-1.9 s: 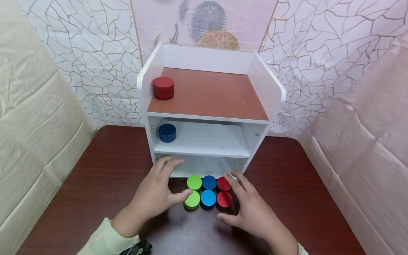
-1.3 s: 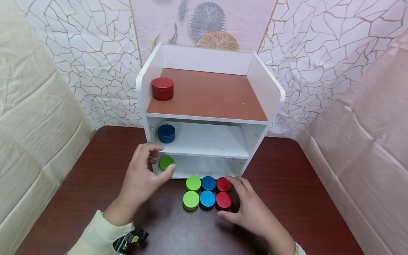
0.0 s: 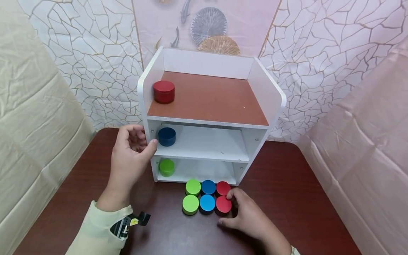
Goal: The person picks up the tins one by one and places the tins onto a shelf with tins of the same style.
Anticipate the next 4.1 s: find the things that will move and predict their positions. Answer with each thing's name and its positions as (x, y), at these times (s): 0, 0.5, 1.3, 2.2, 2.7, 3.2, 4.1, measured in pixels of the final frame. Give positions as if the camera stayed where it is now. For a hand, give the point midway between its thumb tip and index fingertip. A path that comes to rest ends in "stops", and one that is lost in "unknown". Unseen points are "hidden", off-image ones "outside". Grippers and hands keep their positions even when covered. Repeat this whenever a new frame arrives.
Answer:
round red tin: (223, 205) (223, 205) (223, 206) (225, 205) (224, 191) (226, 165) (216, 114)
right hand: (226, 209) (225, 207) (227, 205) (228, 204) (226, 191) (230, 165) (220, 110)

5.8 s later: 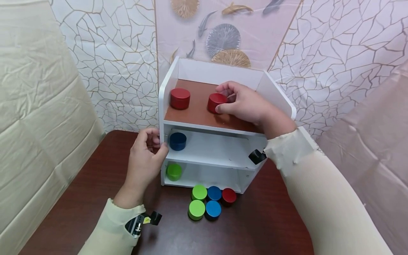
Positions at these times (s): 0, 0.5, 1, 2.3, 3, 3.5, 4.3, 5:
right hand: (220, 100) (227, 96) (242, 106) (248, 163) (240, 181) (237, 188) (232, 192) (231, 194)

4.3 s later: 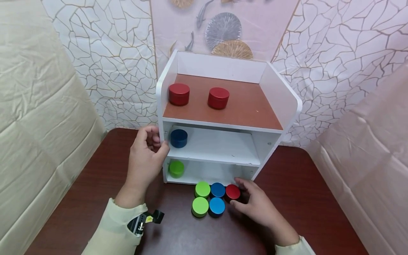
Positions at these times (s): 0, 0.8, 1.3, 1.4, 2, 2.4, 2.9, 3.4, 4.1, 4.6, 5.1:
round red tin: (233, 193) (233, 193) (233, 193) (233, 193) (234, 193) (235, 192) (237, 191) (240, 189) (242, 185) (246, 176) (252, 166)
right hand: (236, 189) (234, 191) (234, 191) (234, 191) (235, 191) (236, 190) (237, 189) (241, 187) (243, 183) (247, 174) (254, 164)

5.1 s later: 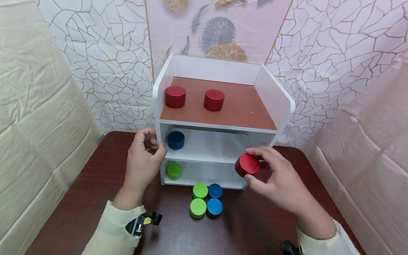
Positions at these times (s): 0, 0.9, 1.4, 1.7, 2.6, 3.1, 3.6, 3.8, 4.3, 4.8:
round red tin: (247, 165) (261, 135) (256, 114) (250, 105) (243, 99) (242, 102) stops
right hand: (249, 164) (260, 134) (257, 111) (252, 101) (245, 94) (243, 96) (244, 96) (243, 96) (243, 92) (244, 96)

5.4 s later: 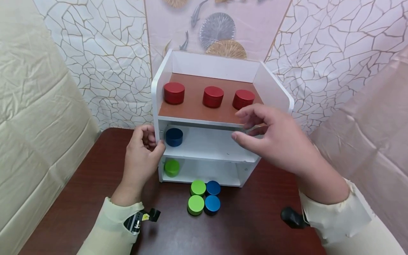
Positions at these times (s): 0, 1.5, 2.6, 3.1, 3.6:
right hand: (238, 127) (228, 180) (220, 198) (220, 199) (219, 203)

